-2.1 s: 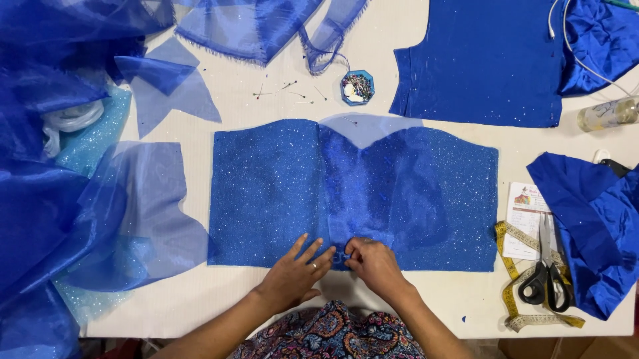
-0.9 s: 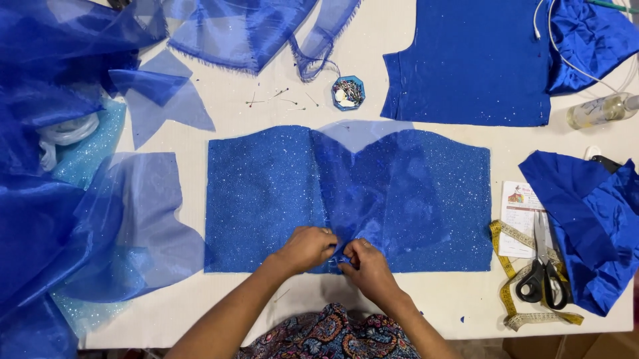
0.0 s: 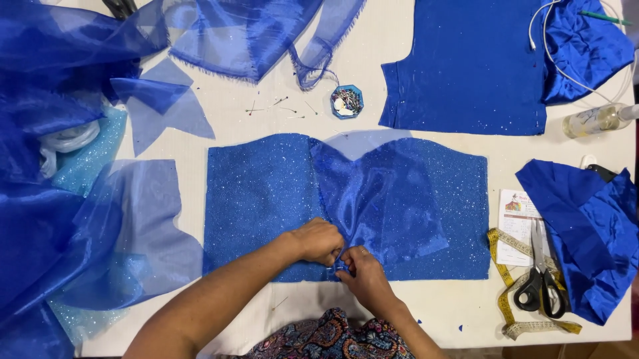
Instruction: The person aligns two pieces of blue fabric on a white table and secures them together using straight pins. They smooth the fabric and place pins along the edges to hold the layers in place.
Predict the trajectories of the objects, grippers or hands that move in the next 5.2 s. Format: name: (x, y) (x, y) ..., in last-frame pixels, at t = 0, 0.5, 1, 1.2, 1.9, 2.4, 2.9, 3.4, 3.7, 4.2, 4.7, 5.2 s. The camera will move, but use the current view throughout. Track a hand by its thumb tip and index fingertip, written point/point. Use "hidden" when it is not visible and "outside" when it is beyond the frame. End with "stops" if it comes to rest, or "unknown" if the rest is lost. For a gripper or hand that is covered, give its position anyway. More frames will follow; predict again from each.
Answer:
straight pin: hidden hidden hidden hidden (330, 224) (343, 218) (359, 205) (361, 169) (327, 141) (320, 142) stops
left hand: (327, 258)/(328, 258) (300, 195)/(302, 193) (314, 252)/(315, 251) (317, 250)/(319, 248) (314, 130)/(311, 136) (317, 149)/(311, 135) (336, 194)/(322, 148) (334, 191)/(318, 144) (331, 193)/(317, 148) stops
right hand: (337, 275)/(345, 267) (338, 275)/(341, 262) (327, 256)/(322, 253) (330, 249)/(325, 249) (334, 226)/(330, 225) (346, 223)/(346, 217) (362, 209)/(362, 207) (366, 174)/(365, 172) (335, 141)/(333, 141) (330, 142)/(328, 142) stops

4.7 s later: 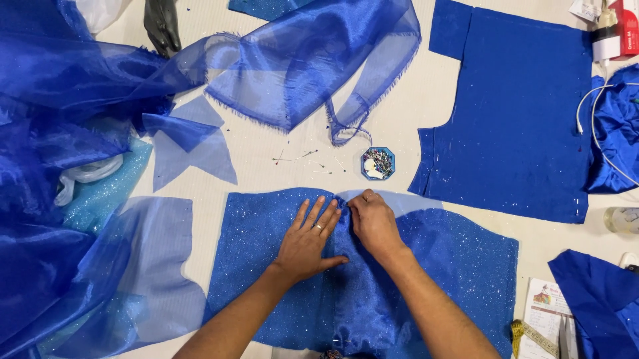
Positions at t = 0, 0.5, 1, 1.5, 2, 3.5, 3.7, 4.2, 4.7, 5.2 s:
left hand: (349, 262)/(341, 210) (350, 262)/(340, 210) (337, 211)/(330, 184) (332, 209)/(328, 194) (340, 205)/(336, 195) (333, 209)/(343, 199) (333, 209)/(343, 199) (332, 208)/(342, 198) (342, 238)/(343, 208) (338, 247)/(339, 222)
right hand: (353, 207)/(352, 207) (353, 208)/(351, 207) (354, 209)/(351, 208) (354, 209)/(352, 209) (355, 210)/(353, 209) (354, 211)/(351, 209) (354, 210)/(352, 208) (351, 211)/(351, 205) (342, 230)/(346, 214) (366, 265)/(371, 252)

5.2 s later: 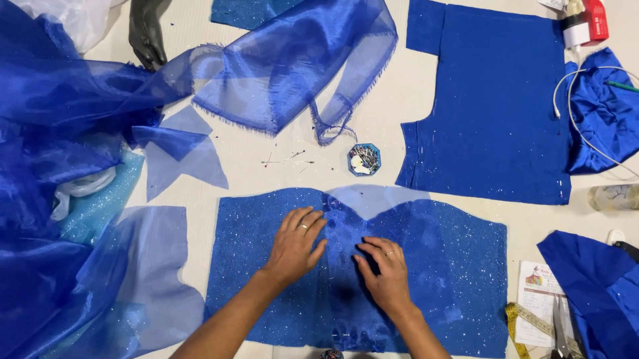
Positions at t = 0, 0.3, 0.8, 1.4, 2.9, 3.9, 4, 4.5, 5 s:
left hand: (327, 241)/(327, 217) (342, 260)/(334, 214) (346, 264)/(336, 216) (344, 266)/(324, 217) (338, 291)/(326, 245) (340, 293)/(334, 247) stops
right hand: (356, 256)/(359, 243) (360, 255)/(362, 243) (362, 187)/(361, 186) (333, 164)/(335, 159) (349, 241)/(345, 239) stops

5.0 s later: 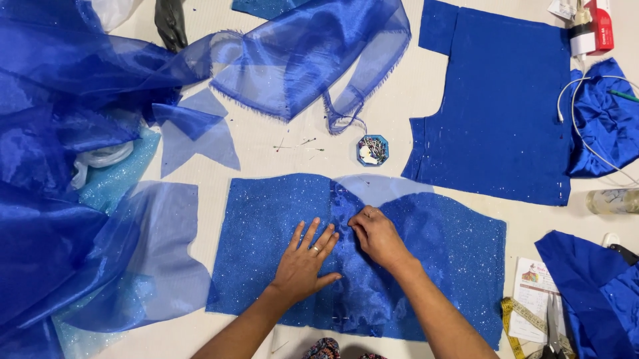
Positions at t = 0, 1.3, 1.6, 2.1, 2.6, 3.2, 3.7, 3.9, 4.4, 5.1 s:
straight pin: hidden hidden hidden hidden hidden hidden (373, 144) (375, 142) (376, 235) (348, 257)
left hand: (342, 277)/(339, 233) (343, 278)/(339, 233) (343, 277)/(339, 233) (342, 280)/(333, 233) (349, 304)/(348, 258) (348, 322)/(342, 274) (346, 322)/(339, 274) (345, 321)/(338, 273) (333, 313)/(325, 269) (346, 301)/(342, 259)
right hand: (355, 226)/(350, 225) (352, 226)/(347, 225) (351, 227)/(346, 225) (355, 227)/(357, 221) (384, 172)/(380, 165) (370, 143)/(366, 143) (376, 146)/(378, 146) (379, 141)/(378, 145) (380, 240)/(378, 235) (357, 259)/(354, 256)

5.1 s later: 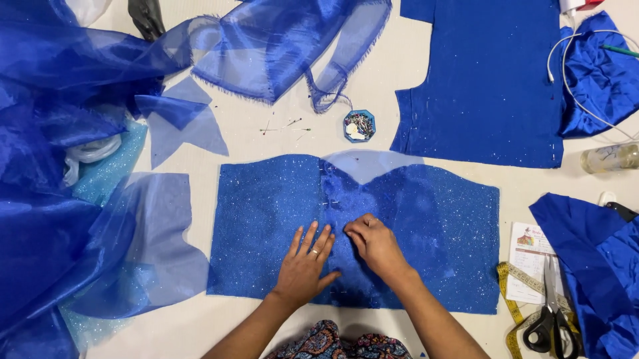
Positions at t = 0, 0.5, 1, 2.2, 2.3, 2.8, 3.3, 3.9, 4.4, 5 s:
left hand: (342, 273)/(335, 234) (341, 273)/(333, 234) (340, 273)/(333, 233) (341, 273)/(333, 234) (341, 273)/(333, 234) (341, 273)/(333, 234) (341, 273)/(333, 234) (341, 273)/(333, 234) (344, 276)/(331, 235) (336, 302)/(319, 260)
right hand: (350, 232)/(346, 230) (348, 228)/(343, 226) (348, 232)/(345, 228) (346, 230)/(343, 230) (346, 230)/(343, 230) (345, 230)/(342, 230) (344, 230)/(341, 230) (340, 231)/(339, 230) (355, 193)/(356, 188) (366, 125)/(366, 129)

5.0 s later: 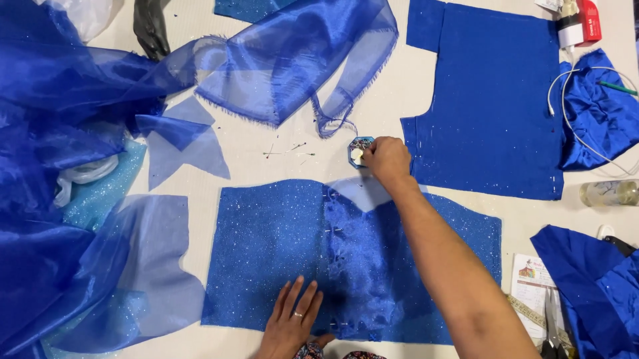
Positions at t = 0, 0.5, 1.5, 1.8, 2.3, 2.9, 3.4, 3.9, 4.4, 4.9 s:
straight pin: hidden (384, 150) (345, 288) (343, 288) stops
left hand: (338, 337)/(321, 293) (332, 339)/(319, 293) (344, 334)/(338, 294) stops
right hand: (370, 153)/(370, 156) (389, 147)/(389, 148) (355, 289)/(352, 286) (353, 290)/(349, 286) stops

